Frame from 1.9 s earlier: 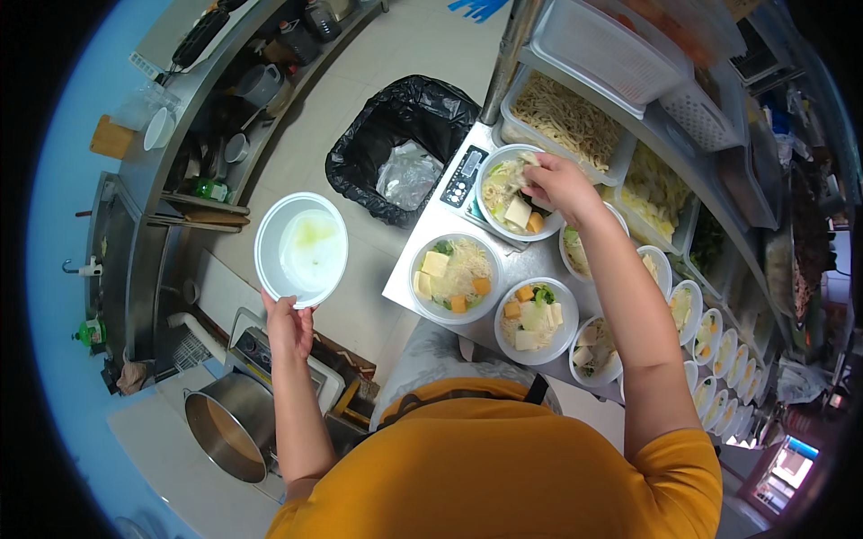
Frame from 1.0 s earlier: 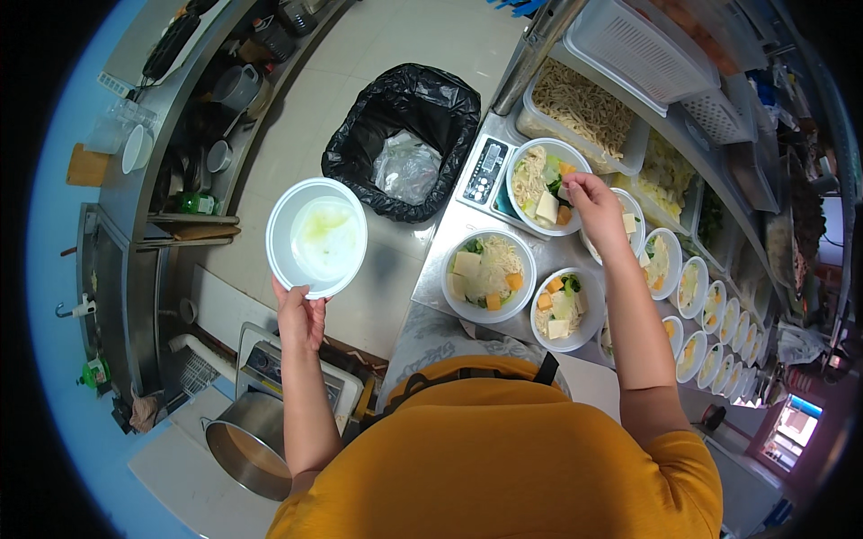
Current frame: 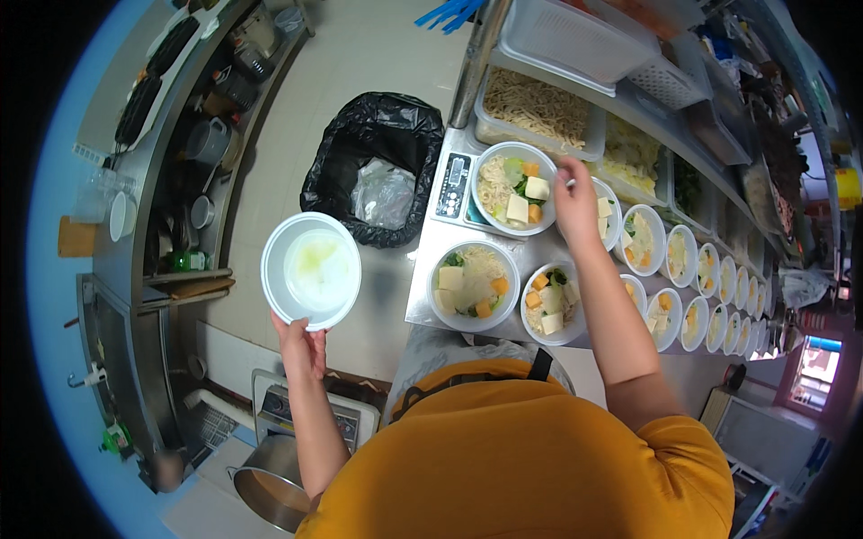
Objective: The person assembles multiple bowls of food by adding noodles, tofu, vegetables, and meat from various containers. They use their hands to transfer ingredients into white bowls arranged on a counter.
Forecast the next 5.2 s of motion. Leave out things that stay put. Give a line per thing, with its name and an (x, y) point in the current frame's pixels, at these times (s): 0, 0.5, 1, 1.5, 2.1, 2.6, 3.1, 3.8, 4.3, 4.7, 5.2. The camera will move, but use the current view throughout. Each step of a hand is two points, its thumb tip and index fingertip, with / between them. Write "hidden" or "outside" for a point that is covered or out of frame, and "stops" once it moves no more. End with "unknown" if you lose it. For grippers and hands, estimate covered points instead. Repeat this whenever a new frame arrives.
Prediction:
white bowl with greenish residue: (310, 271) (374, 219) (485, 181) (470, 162) (515, 183) stops
bowl of noodles, tofu and vegetables: (516, 189) (530, 190) (642, 303) (678, 373) (715, 398) (725, 404) (732, 397) (742, 339) (765, 359) (765, 359) hidden
translucent plastic bowl: hidden hidden hidden (739, 332) (739, 332) (739, 332) (737, 332) (727, 383) (704, 397) (686, 404) (648, 382)
square tofu slice: (537, 189) (547, 192) (649, 308) (669, 379) (704, 403) (715, 410) (726, 402) (742, 340) hidden hidden hidden
left hand: (306, 320)/(280, 296) (352, 270)/(329, 231) (458, 210)/(447, 171) (442, 185)/(414, 158) (676, 357)/(678, 357) (729, 364)/(725, 364) (738, 346)/(733, 347) (725, 403)/(719, 389) (705, 427)/(691, 409) (686, 438)/(667, 421) (653, 424)/(621, 400)
right hand: (549, 177)/(556, 159) (549, 223)/(547, 211) (643, 341)/(636, 329) (657, 400)/(655, 390) (698, 413)/(697, 405) (714, 418)/(711, 414) (724, 412)/(722, 408) (740, 353)/(737, 348) (749, 359)/(745, 359) (795, 436)/(795, 432) (776, 355)/(775, 356)

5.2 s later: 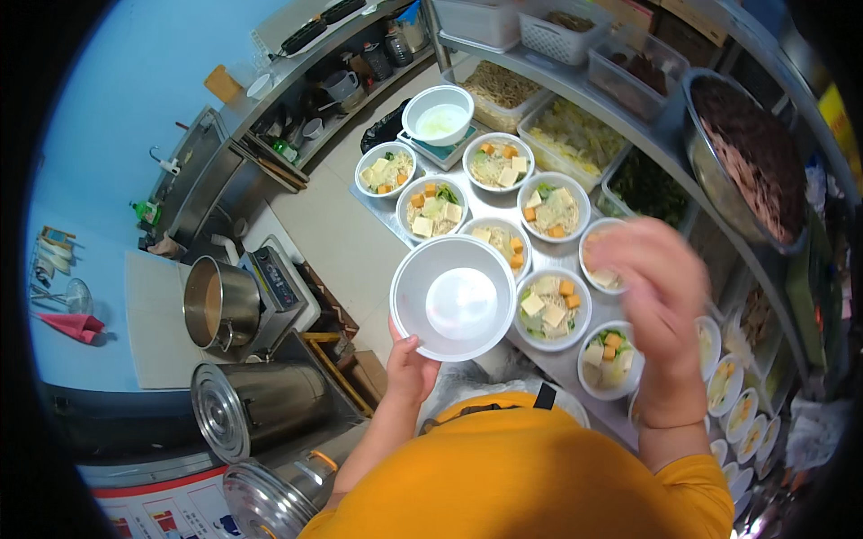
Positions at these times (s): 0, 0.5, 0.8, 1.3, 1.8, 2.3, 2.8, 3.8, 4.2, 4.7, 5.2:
translucent plastic bowl: (453, 298) (402, 195) (385, 169) (395, 160) (395, 162) (397, 161) (437, 170) (491, 173) (478, 163) (440, 175) (430, 166)
handful of pale noodles: hidden hidden hidden hidden hidden (505, 97) (518, 105) (474, 157) (459, 157) (430, 163) (419, 154)
left hand: (416, 336)/(414, 296) (358, 203)/(373, 193) (345, 169)/(365, 167) (357, 161)/(374, 155) (356, 165)/(374, 158) (359, 165)/(377, 157) (403, 163)/(423, 159) (454, 174)/(473, 152) (440, 164)/(461, 152) (407, 180)/(429, 167) (399, 171)/(422, 159)
right hand: (629, 278)/(618, 268) (507, 103)/(508, 91) (483, 105)/(495, 84) (518, 93)/(532, 97) (516, 110)/(534, 112) (504, 111)/(518, 87) (527, 92)/(526, 97) (500, 129)/(505, 119) (478, 140)/(477, 133) (510, 115)/(514, 100) (514, 100)/(521, 99)

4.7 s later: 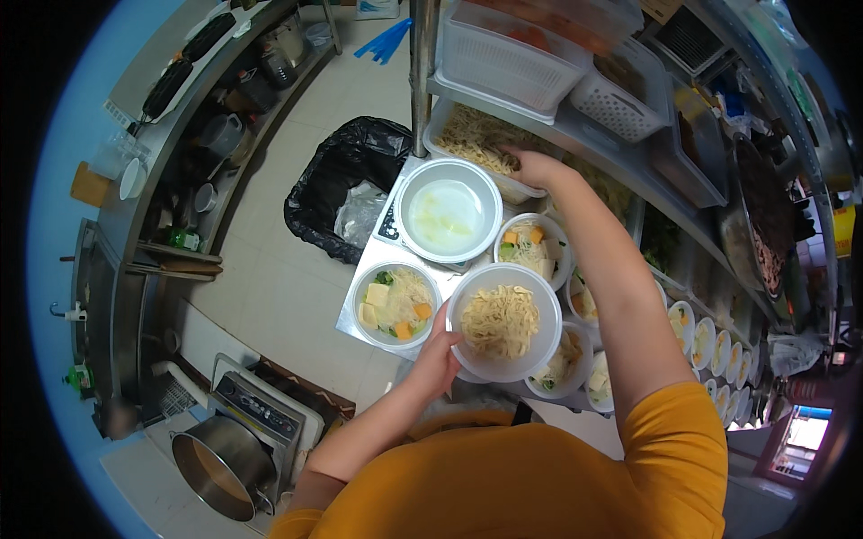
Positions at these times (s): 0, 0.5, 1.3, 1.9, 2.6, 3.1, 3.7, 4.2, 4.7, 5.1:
white bowl with greenish residue: (448, 210) (448, 210) (448, 210) (448, 210) (448, 210) (446, 211) (522, 292) (489, 317) (363, 322) (324, 343)
translucent plastic bowl: (503, 322) (487, 316) (542, 300) (491, 327) (492, 317) (432, 323) (423, 214) (451, 214) stops
handful of pale noodles: (498, 321) (480, 313) (530, 302) (484, 327) (485, 315) (430, 325) (419, 220) (446, 218) stops
left hand: (464, 341)/(465, 298) (446, 333)/(450, 291) (502, 313)/(506, 271) (446, 339)/(448, 300) (446, 322)/(450, 284) (384, 345)/(384, 303) (399, 247)/(389, 216) (431, 311)/(420, 273) (327, 364)/(333, 334) (299, 388)/(314, 360)
right hand: (511, 178)/(504, 150) (519, 159)/(517, 151) (572, 312)/(558, 296) (509, 169)/(509, 153) (535, 157)/(534, 152) (495, 226)/(491, 228) (572, 320)/(561, 307) (548, 350)/(537, 335) (507, 179)/(503, 180) (475, 136)/(478, 119)

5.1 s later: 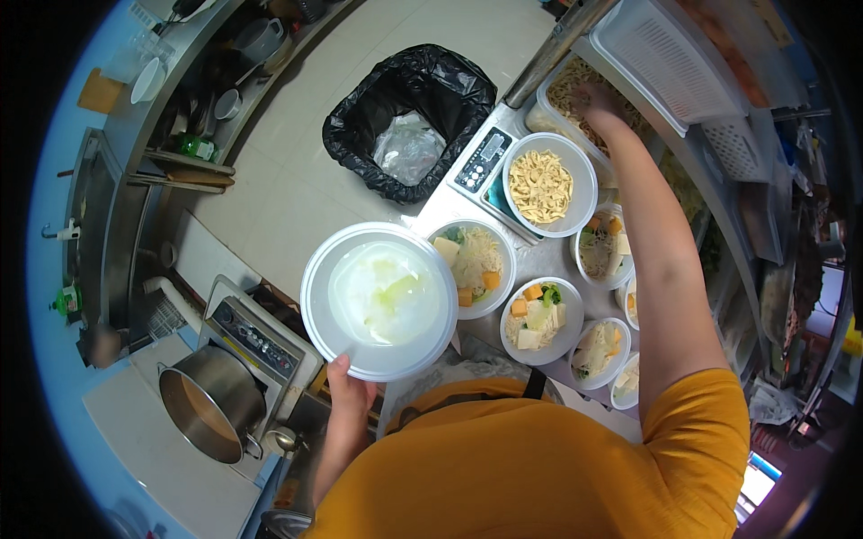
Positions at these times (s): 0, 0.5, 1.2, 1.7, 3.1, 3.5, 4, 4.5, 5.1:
white bowl with greenish residue: (379, 302) (391, 288) (407, 276) (414, 291) (403, 361) (401, 358) (392, 307) (343, 284) (349, 259)
handful of yellow cabbage: hidden hidden hidden hidden (659, 175) (676, 190) (682, 228) (547, 174) (547, 174)
left hand: (342, 354)/(356, 315) (349, 338)/(365, 300) (359, 324)/(373, 288) (375, 344)/(384, 304) (394, 420)/(392, 384) (389, 420)/(386, 379) (356, 371)/(364, 322) (304, 344)/(319, 297) (301, 314)/(321, 270)
right hand: (575, 105)/(581, 88) (640, 119)/(641, 117) (549, 198)/(539, 188) (667, 203)/(673, 197) (657, 169)/(660, 150) (680, 181)/(686, 172) (690, 220)/(685, 201) (569, 173)/(564, 163) (582, 199)/(580, 190)

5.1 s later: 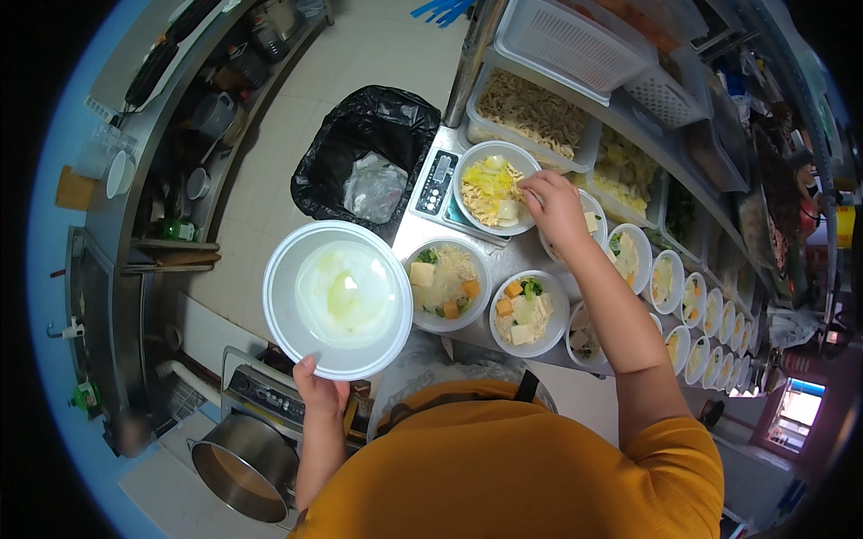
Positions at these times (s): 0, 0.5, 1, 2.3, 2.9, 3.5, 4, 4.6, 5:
white bowl with greenish residue: (337, 300) (338, 295) (407, 311) (455, 348) (466, 343) (426, 332) (368, 312) (416, 316) (423, 319)
handful of leafy greens: hidden hidden hidden (655, 221) (678, 219) (583, 191) (485, 197) stops
left hand: (306, 357)/(317, 316) (309, 352)/(318, 315) (402, 373)/(393, 334) (462, 413)/(440, 372) (471, 407)/(451, 367) (418, 400)/(405, 354) (354, 378)/(347, 335) (415, 380)/(401, 340) (420, 383)/(407, 344)
right hand: (533, 194)/(529, 186) (648, 222)/(648, 215) (656, 231)/(664, 211) (658, 235)/(654, 208) (684, 220)/(680, 215) (599, 193)/(587, 181) (594, 191)/(588, 187) (649, 220)/(651, 209) (685, 210)/(680, 206)

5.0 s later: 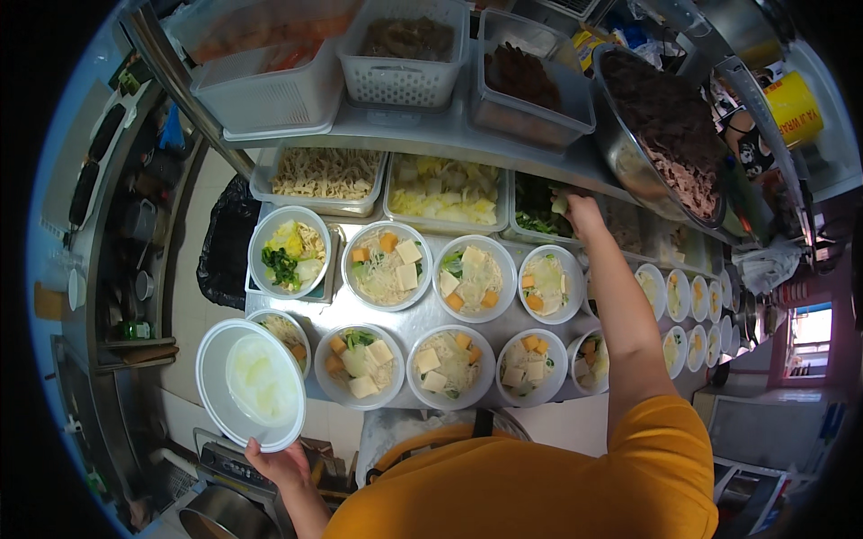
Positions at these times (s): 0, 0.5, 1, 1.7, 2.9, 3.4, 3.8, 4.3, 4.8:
white bowl with greenish residue: (251, 384) (228, 385) (205, 383) (207, 384) hidden (202, 377) (212, 363) (241, 338) (365, 373)
small bunch of leafy greens: (560, 205) (506, 235) (304, 253) stops
left hand: (248, 438)/(248, 406) (221, 441)/(224, 404) (197, 434)/(201, 398) (203, 433)/(208, 403) unknown
right hand: (566, 190)/(560, 187) (526, 223)/(511, 215) (341, 250)/(338, 243) (573, 225)/(579, 227) (323, 230)/(323, 234) (331, 246)/(325, 239) (404, 289)/(397, 279) (532, 306)/(529, 290) (609, 238)/(611, 214)

